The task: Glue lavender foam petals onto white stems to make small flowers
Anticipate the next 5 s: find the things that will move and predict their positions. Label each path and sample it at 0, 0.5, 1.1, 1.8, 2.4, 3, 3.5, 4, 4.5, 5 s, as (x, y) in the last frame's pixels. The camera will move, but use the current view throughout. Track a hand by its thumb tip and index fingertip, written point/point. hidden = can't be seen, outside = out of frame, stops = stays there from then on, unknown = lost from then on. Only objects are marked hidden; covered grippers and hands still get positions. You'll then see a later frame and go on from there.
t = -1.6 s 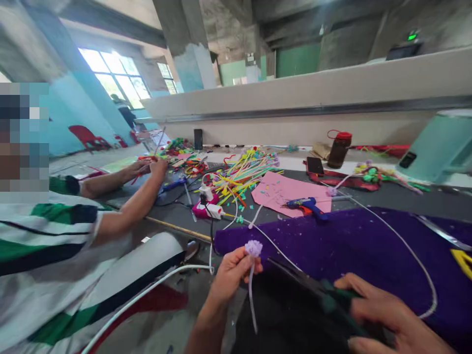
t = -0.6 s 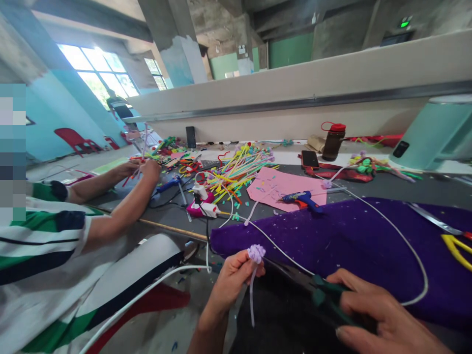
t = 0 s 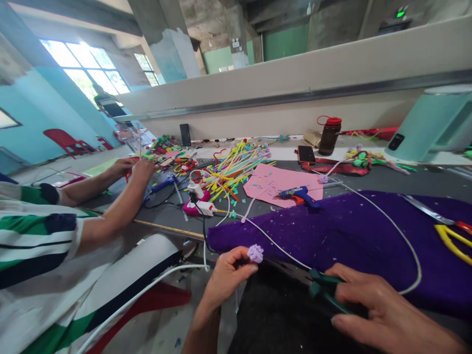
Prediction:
lavender flower on a pale stem: (255, 254) (244, 247) (251, 251) (254, 254) (253, 250) (246, 246) (250, 248) (252, 251) (247, 243) (239, 237)
green-handled pliers: (316, 281) (318, 282) (315, 284) (315, 282) (312, 280) (309, 277) (307, 279) (310, 280) (310, 277) (305, 271)
left hand: (256, 265)/(257, 262) (248, 255)/(251, 255) (255, 260)/(257, 264) (253, 260)/(257, 265) (250, 255)/(253, 259) (251, 253)/(255, 257) (255, 256)/(258, 263) (253, 257)/(258, 263) (250, 251)/(254, 252) (244, 247)/(247, 248)
right hand: (341, 318)/(341, 321) (343, 319)/(350, 325) (343, 324)/(347, 335) (343, 321)/(353, 336) unknown

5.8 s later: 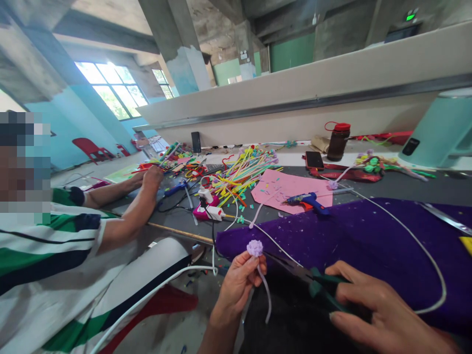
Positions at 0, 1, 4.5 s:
green-handled pliers: (315, 280) (319, 289) (327, 293)
left hand: (260, 258)/(262, 260) (259, 264)/(263, 270) (259, 258)/(263, 266)
right hand: (339, 318)/(346, 329) (343, 323)/(369, 337) (348, 336)/(357, 348)

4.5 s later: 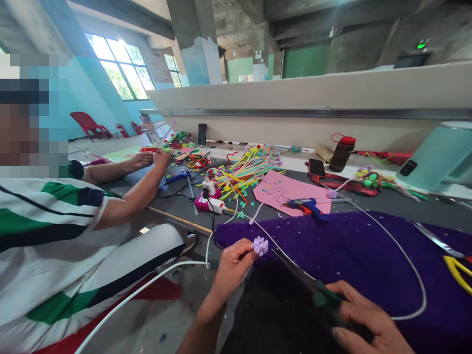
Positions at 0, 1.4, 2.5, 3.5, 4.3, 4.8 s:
lavender flower on a pale stem: (260, 246) (264, 248) (266, 253) (265, 253) (265, 254) (252, 234)
green-handled pliers: (319, 292) (313, 293) (311, 296) (314, 295) (314, 296) (331, 262)
left hand: (257, 252)/(260, 261) (260, 254)/(259, 265) (259, 257)/(263, 266) (260, 258)/(259, 271) (261, 259)/(261, 270) (253, 244)/(256, 249)
right hand: (335, 332)/(342, 344) (328, 330)/(341, 344) (329, 323)/(346, 350) (331, 326)/(344, 343) (332, 326)/(352, 341) (344, 287)/(354, 301)

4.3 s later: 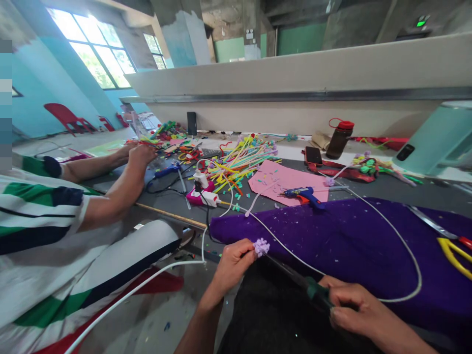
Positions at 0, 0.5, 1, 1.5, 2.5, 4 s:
lavender flower on a pale stem: (261, 247) (247, 228) (261, 227) (279, 230) (290, 237) (276, 212)
green-handled pliers: (312, 288) (328, 251) (320, 231) (328, 231) stops
left hand: (257, 252)/(258, 263) (248, 237)/(252, 243) (261, 236)/(263, 242) (279, 238)/(279, 245) (287, 245)/(287, 253) (284, 223)/(283, 223)
right hand: (330, 315)/(350, 328) (342, 275)/(351, 287) (330, 247)/(336, 249) (311, 250)/(307, 251) (304, 241)/(303, 247) (287, 235)/(290, 242)

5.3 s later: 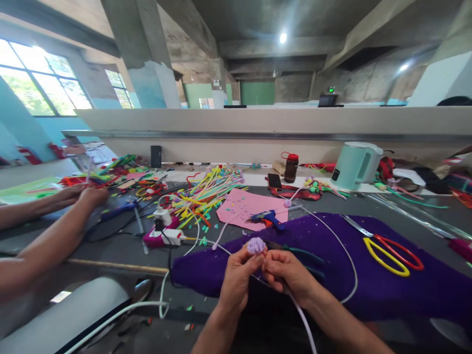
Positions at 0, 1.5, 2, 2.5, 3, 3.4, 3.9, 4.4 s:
lavender flower on a pale stem: (256, 247) (279, 254) (272, 259) (274, 263) (265, 242) (265, 232) (263, 219) (233, 243)
lavender flower on a pale stem: (288, 204) (288, 204) (288, 204) (288, 204) (288, 204) (285, 198) (287, 190) (264, 220)
left hand: (263, 257)/(264, 250) (279, 272)/(279, 264) (276, 268)/(275, 276) (276, 273)/(274, 281) (272, 248)/(272, 253) (271, 236)/(270, 244) (270, 222)/(269, 230) (238, 252)/(239, 254)
right hand: (264, 263)/(267, 272) (279, 276)/(277, 282) (276, 278)/(275, 289) (274, 285)/(275, 299) (298, 194)/(296, 196) (288, 194)/(287, 192) (284, 194)/(281, 196) (264, 234)/(265, 247)

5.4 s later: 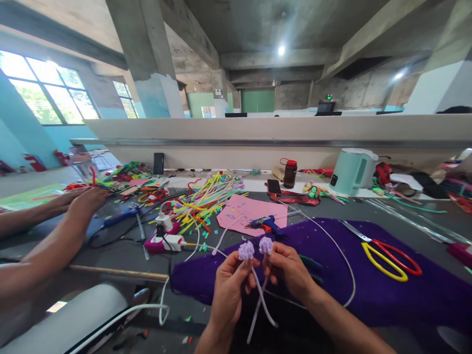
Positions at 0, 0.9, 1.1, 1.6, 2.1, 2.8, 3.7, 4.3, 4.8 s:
lavender flower on a pale stem: (246, 252) (236, 259) (236, 261) (235, 261) (244, 263) (251, 262) (258, 237) (282, 211) (276, 253)
lavender flower on a pale stem: (266, 246) (256, 269) (255, 271) (253, 268) (260, 263) (264, 261) (271, 237) (288, 212) (285, 240)
left hand: (253, 259)/(253, 262) (257, 284)/(253, 260) (257, 282)/(253, 264) (256, 281)/(252, 259) (251, 272)/(255, 278) (253, 274)/(260, 261) (264, 279)/(269, 292) (280, 298)/(284, 312) (263, 274)/(266, 242)
right hand: (267, 255)/(268, 263) (257, 277)/(258, 287) (257, 279)/(257, 289) (258, 275)/(257, 285) (259, 271)/(260, 279) (255, 272)/(257, 279) (263, 259)/(259, 259) (283, 238)/(276, 242) (297, 263)/(296, 273)

